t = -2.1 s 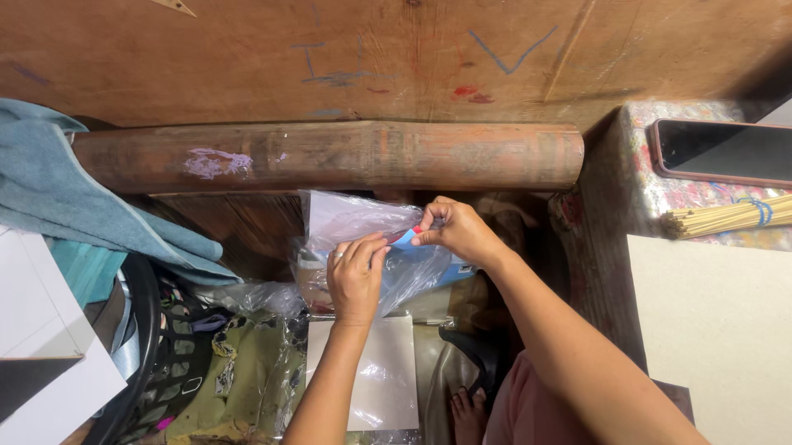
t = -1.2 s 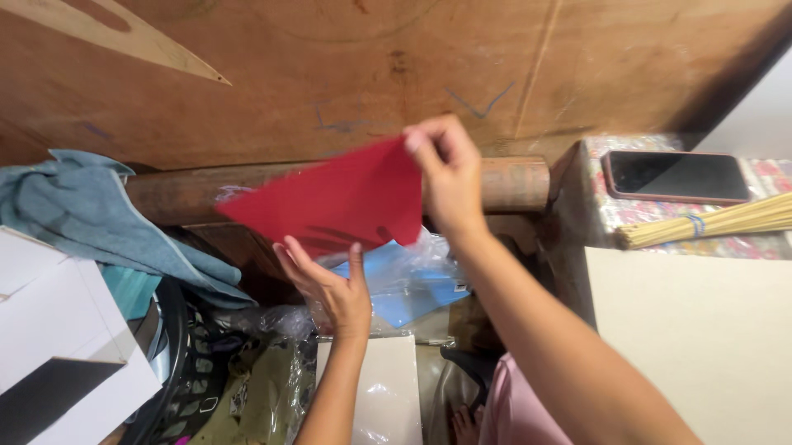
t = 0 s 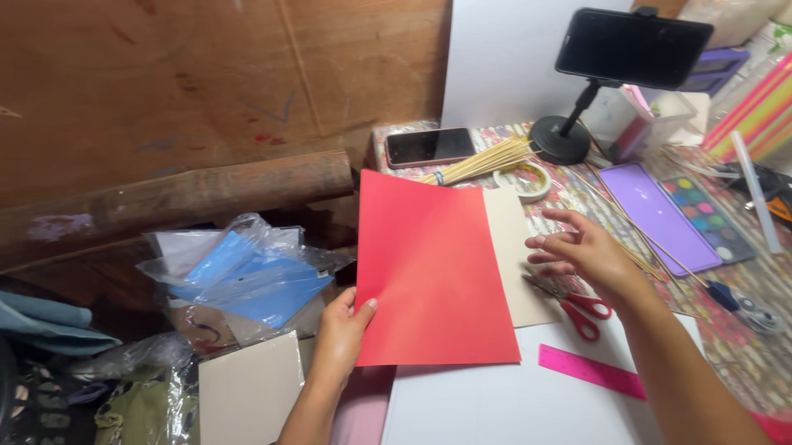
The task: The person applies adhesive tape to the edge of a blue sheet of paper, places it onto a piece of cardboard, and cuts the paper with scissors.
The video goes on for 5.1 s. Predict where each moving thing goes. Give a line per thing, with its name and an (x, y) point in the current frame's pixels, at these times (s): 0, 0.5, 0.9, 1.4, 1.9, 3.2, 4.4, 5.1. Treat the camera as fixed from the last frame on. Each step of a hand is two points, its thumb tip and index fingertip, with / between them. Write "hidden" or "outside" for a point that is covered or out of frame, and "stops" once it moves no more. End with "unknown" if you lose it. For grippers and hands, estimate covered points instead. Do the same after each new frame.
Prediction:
red paper sheet: (431, 272) (424, 243) (386, 219) (379, 227) (317, 154) (116, 227) (162, 243) (259, 282)
blue paper sheet: (229, 263) (229, 263) (229, 263) (229, 263) (229, 263) (211, 261) (139, 256) (73, 248)
clear plastic bag of colored papers: (241, 274) (241, 274) (238, 279) (235, 276) (242, 275) (239, 282) (226, 279) (265, 255)
left hand: (375, 300)/(380, 289) (362, 287)/(369, 273) (201, 248)/(204, 244) (220, 255)/(213, 247) (209, 260)/(206, 246) (200, 272)/(194, 261) (95, 266)/(87, 247) outside
right hand: (544, 237)/(545, 213) (485, 231)/(483, 222) (429, 210)/(428, 206) (417, 212)/(415, 206) (369, 160)/(367, 144) (148, 198)/(142, 188) (262, 226)/(248, 229) (268, 217)/(225, 191)

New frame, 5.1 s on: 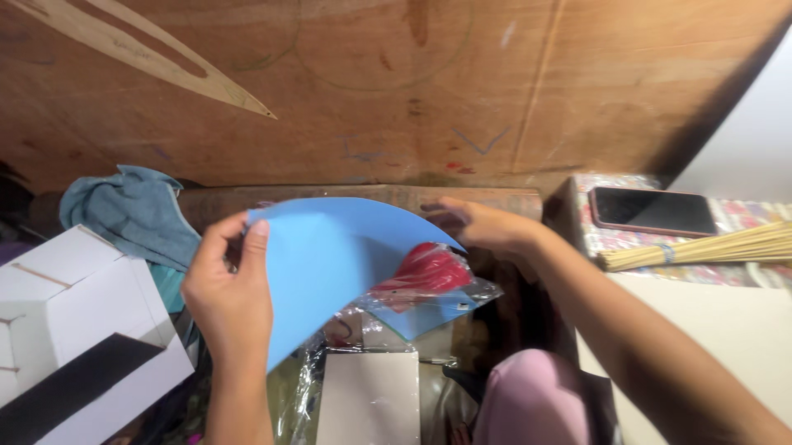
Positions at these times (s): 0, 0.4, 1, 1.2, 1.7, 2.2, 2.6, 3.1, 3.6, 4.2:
blue paper sheet: (332, 262) (495, 282) outside (635, 401) (657, 349) (666, 366) (614, 417) (638, 439) outside outside
large notched cardboard sheet: (705, 346) (705, 346) (705, 346) (705, 346) (705, 346) outside outside outside outside outside
left hand: (263, 223)/(254, 217) (366, 226)/(367, 224) outside/(593, 414) (554, 415)/(549, 386) (575, 341)/(566, 334) (602, 360)/(584, 334) (544, 403)/(527, 375) (562, 426)/(532, 394) outside/(549, 408) outside
right hand: (458, 248)/(421, 210) (625, 266)/(598, 250) outside outside outside outside outside outside outside outside

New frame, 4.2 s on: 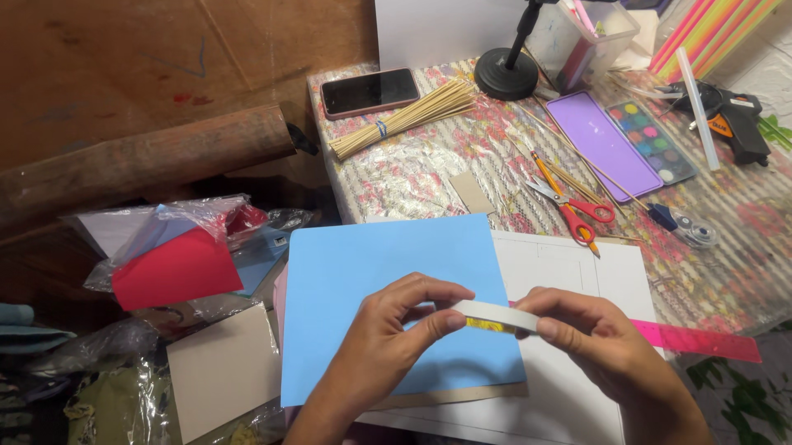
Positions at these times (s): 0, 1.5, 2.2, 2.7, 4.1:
blue paper sheet: (396, 303) (396, 303) (401, 308) (404, 311) (413, 274)
pink plastic ruler: (643, 334) (643, 334) (615, 323) (599, 306) (599, 306)
roll of white tape: (497, 318) (451, 321) (234, 292) (268, 320) (364, 289)
left hand: (459, 322)/(467, 296) (480, 372)/(475, 349) (293, 299)/(254, 288) (295, 320)/(266, 313) (348, 312)/(346, 271)
right hand: (545, 327)/(519, 324) (499, 367)/(503, 336) (556, 336)/(551, 300) (517, 264)/(520, 251) (493, 287)/(482, 271)

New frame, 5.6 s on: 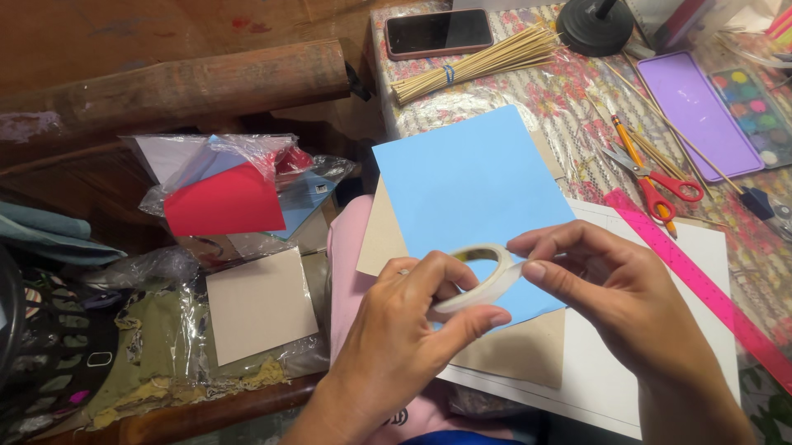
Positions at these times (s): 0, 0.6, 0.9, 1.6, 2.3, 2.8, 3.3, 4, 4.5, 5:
roll of white tape: (474, 279) (423, 281) (421, 293) (437, 251) (537, 78) (553, 110) stops
strip of white tape: hidden (502, 292) (490, 299) (514, 291) (581, 254) (545, 328) (519, 337) (484, 321) (475, 320) (473, 321)
left hand: (503, 323)/(470, 290) (439, 300)/(429, 284) (432, 304)/(421, 298) (452, 284)/(437, 278) (550, 117)/(548, 102) (497, 241)/(483, 242) (472, 330)/(465, 326) (450, 329)/(443, 333) (444, 331)/(437, 335) (442, 331)/(435, 335)
right hand: (540, 275)/(536, 268) (572, 291)/(569, 290) (551, 301)/(554, 293) (565, 297)/(573, 309) (645, 255)/(618, 254) (598, 317)/(592, 325) (563, 325)/(563, 339) (516, 316)/(527, 313) (508, 316)/(518, 311) (507, 318)/(516, 313)

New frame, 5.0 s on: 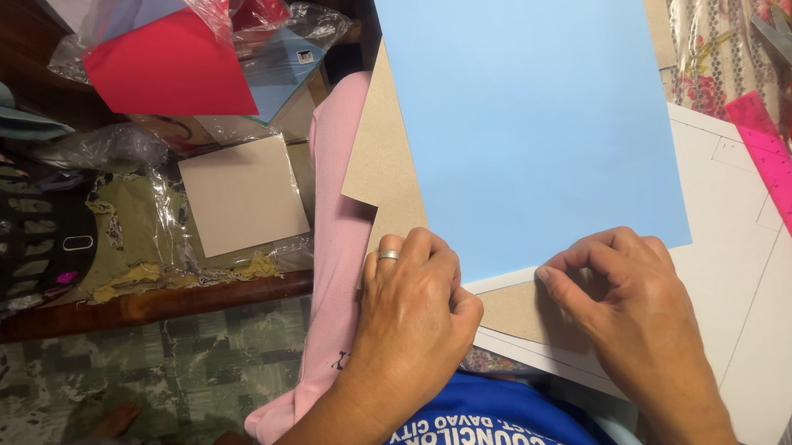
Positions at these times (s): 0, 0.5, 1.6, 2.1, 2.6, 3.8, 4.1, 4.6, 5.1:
blue paper sheet: (535, 121) (535, 121) (535, 121) (535, 121) (535, 121) (554, 125) (554, 131) (530, 153) (527, 166)
large notched cardboard sheet: (398, 185) (398, 185) (398, 185) (398, 185) (398, 185) (398, 185) (412, 201) (405, 222) (404, 225)
strip of white tape: (500, 281) (499, 281) (496, 280) (496, 279) (500, 276) (501, 279) (498, 285) (492, 311) (493, 316)
left hand: (457, 293)/(448, 298) (457, 293)/(447, 295) (453, 293)/(448, 284) (456, 293)/(449, 280) (440, 286)/(436, 277) (443, 314)/(433, 256) (437, 306)/(436, 262) (423, 312)/(414, 263) (414, 306)/(406, 269)
right hand: (545, 278)/(557, 271) (544, 279)/(557, 272) (542, 282)/(554, 274) (541, 280)/(550, 274) (551, 272)/(579, 266) (557, 301)/(545, 266) (510, 314)/(511, 275) (485, 344)/(482, 295) (469, 340)/(469, 315)

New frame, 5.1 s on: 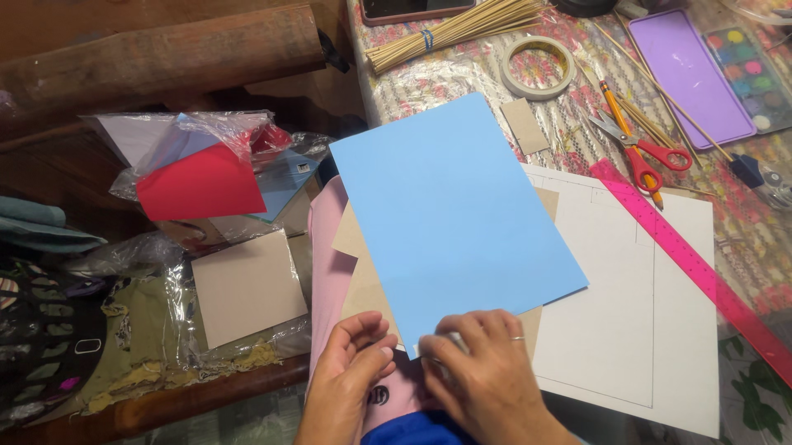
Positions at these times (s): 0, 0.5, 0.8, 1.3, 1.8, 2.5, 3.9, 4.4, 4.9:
blue paper sheet: (453, 222) (457, 218) (448, 219) (448, 229) (451, 210) (459, 211) (457, 213) (458, 217) (442, 199)
red-handled scissors: (639, 147) (639, 147) (639, 147) (643, 150) (631, 339) (553, 384) (551, 391) (544, 386) (594, 334)
strip of white tape: (445, 341) (450, 334) (453, 329) (449, 343) (468, 322) (485, 326) (486, 332) (484, 330) (473, 296)
left hand: (385, 346)/(379, 317) (389, 323)/(392, 306) (435, 313)/(441, 279) (433, 324)/(417, 286) (443, 318)/(432, 271) (452, 327)/(445, 276) (451, 333)/(441, 280) (450, 333)/(442, 281) (425, 289)/(442, 264)
right hand: (429, 365)/(425, 341) (451, 345)/(452, 328) (574, 275)/(577, 254) (663, 175)/(664, 155) (644, 373)/(612, 348) (585, 413)/(550, 397) (578, 441)/(553, 403) (567, 435)/(541, 396) (596, 367)/(559, 334)

